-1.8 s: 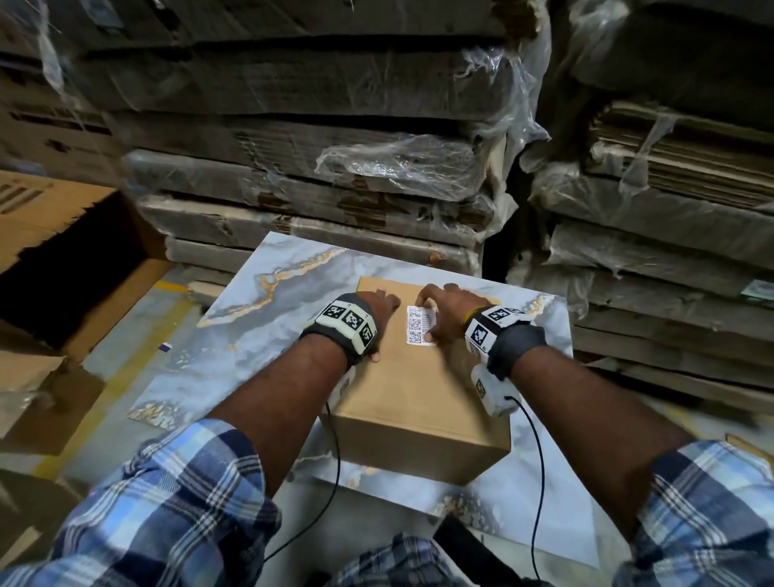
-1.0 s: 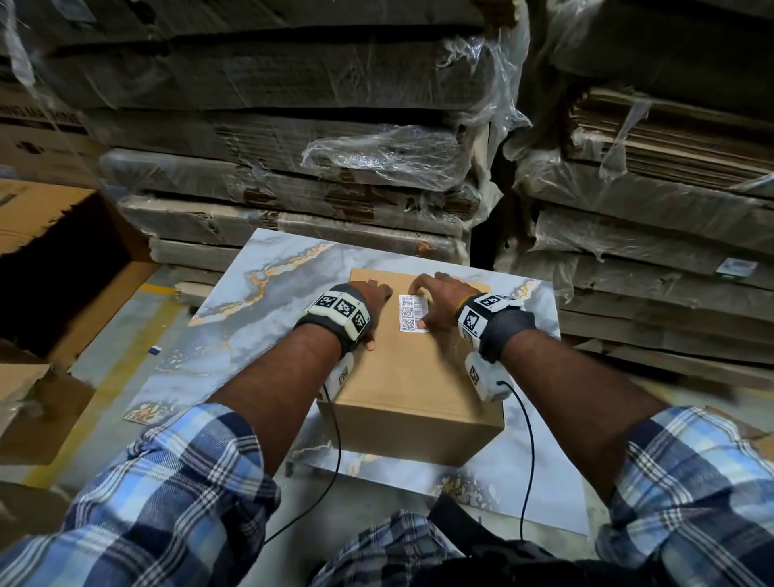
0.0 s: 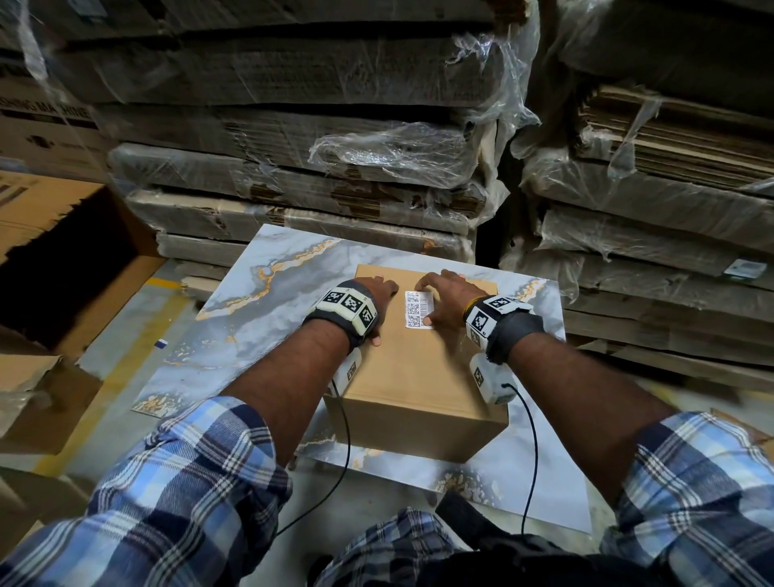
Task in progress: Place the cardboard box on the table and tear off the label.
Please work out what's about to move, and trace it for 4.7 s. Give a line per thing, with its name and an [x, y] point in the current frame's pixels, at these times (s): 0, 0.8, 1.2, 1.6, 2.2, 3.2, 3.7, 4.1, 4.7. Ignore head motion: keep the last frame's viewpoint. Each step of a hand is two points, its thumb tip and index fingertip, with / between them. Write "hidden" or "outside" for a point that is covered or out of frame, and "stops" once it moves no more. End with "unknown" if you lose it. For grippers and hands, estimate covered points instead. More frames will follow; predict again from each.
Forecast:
white QR code label: [418, 310] [418, 310] [418, 310] [418, 310] [418, 310] [419, 307] [420, 308] [419, 307] [407, 279]
left hand: [372, 346]/[391, 288] [373, 346]/[391, 286] [375, 343]/[392, 284] [375, 337]/[391, 285] [374, 341]/[392, 287] [396, 329]/[399, 280] [406, 307]/[404, 288] [410, 292]/[407, 289] [394, 266]/[387, 265]
right hand: [425, 322]/[419, 292] [428, 320]/[428, 284] [426, 319]/[439, 298] [426, 318]/[434, 293] [438, 283]/[437, 280] [430, 289]/[433, 288] [431, 286]/[433, 285] [430, 284]/[434, 284] [422, 289]/[434, 246]

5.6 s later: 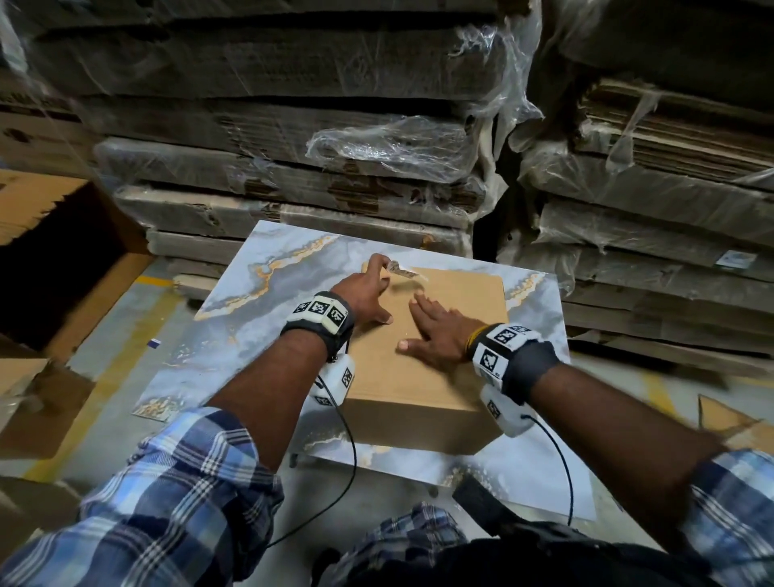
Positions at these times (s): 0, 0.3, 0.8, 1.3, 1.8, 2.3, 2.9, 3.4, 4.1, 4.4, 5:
right hand: [396, 350]/[411, 304] [392, 370]/[411, 318] [396, 354]/[414, 309] [389, 341]/[413, 298] [387, 361]/[408, 313] [393, 371]/[410, 320] [396, 343]/[420, 297] [400, 366]/[420, 316] [398, 345]/[423, 301] [402, 339]/[422, 298] [399, 370]/[416, 322]

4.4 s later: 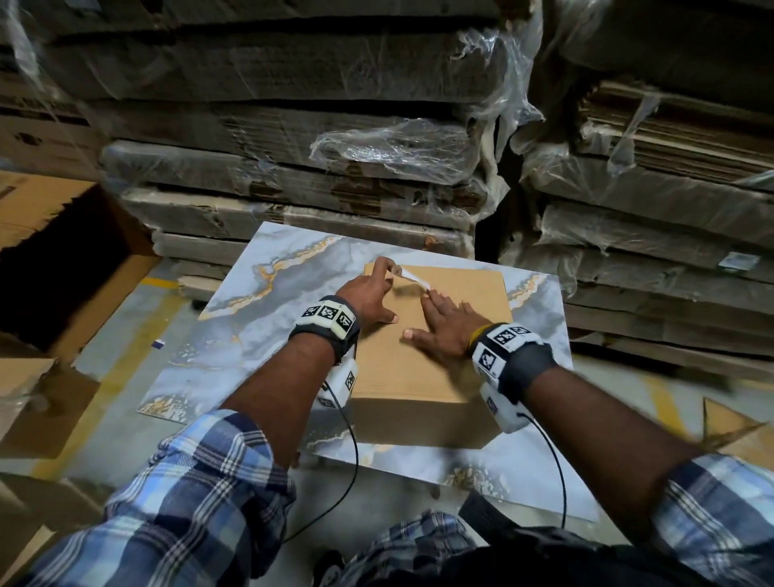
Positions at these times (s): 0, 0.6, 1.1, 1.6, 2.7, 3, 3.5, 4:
right hand: [404, 338]/[424, 298] [400, 368]/[417, 321] [421, 356]/[434, 313] [407, 335]/[432, 294] [409, 344]/[428, 303] [412, 359]/[432, 314] [418, 343]/[438, 303] [399, 341]/[423, 299]

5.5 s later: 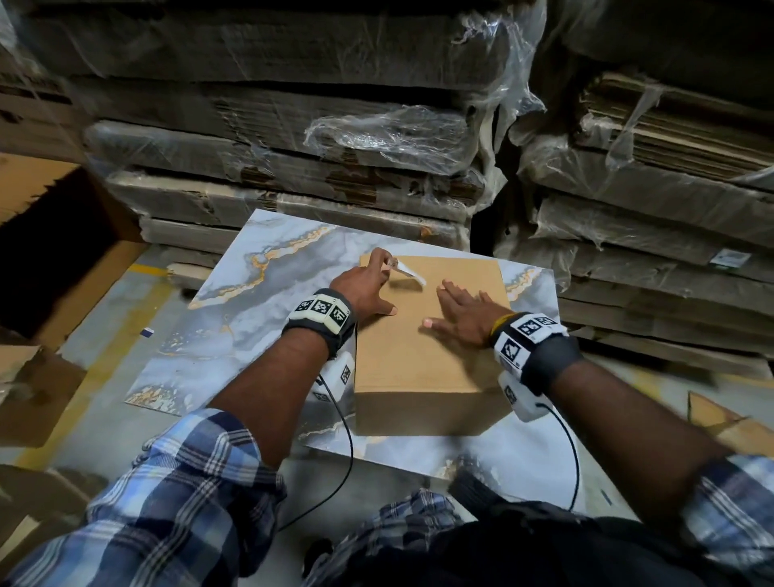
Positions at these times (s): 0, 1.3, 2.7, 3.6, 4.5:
right hand: [423, 327]/[439, 290] [409, 333]/[425, 293] [448, 306]/[472, 276] [423, 334]/[430, 298] [428, 339]/[431, 299]

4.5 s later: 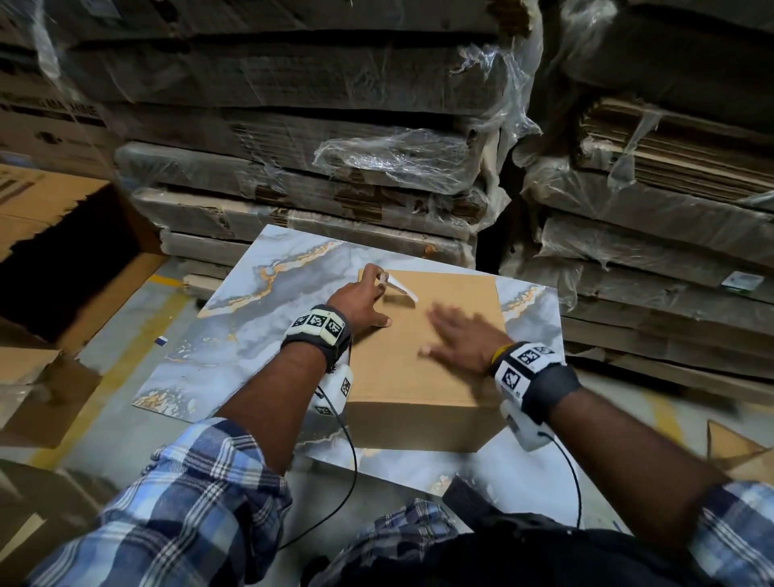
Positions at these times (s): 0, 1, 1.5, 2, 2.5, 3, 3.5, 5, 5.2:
plain brown cardboard box: [424, 358] [432, 358] [426, 352] [379, 377] [189, 542] outside outside outside outside
white QR code label: [400, 287] [415, 303] [411, 331] [354, 364] outside hidden hidden [163, 535] [192, 533]
left hand: [388, 324]/[378, 283] [407, 302]/[398, 306] [402, 334]/[393, 339] [352, 364]/[344, 375] outside unknown
right hand: [419, 351]/[425, 312] [454, 338]/[467, 305] [445, 353]/[456, 317] [396, 387]/[406, 346] outside/[179, 539] outside outside [180, 521]/[183, 522] [205, 522]/[210, 522]

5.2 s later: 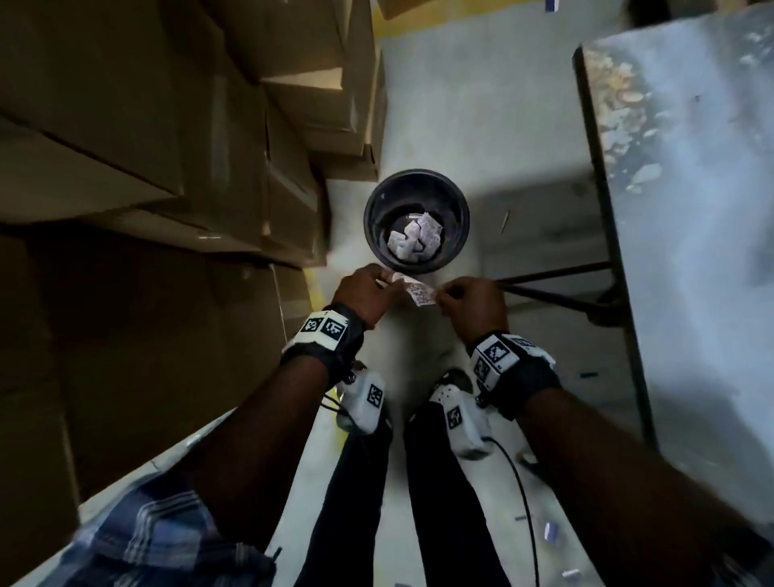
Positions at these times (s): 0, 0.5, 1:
white QR code label: [416, 289] [415, 248] [410, 242]
left hand: [409, 280]/[396, 285] [382, 248]/[363, 241] [396, 270]/[398, 261]
right hand: [433, 294]/[434, 298] [423, 263]/[424, 260] [417, 253]/[413, 252]

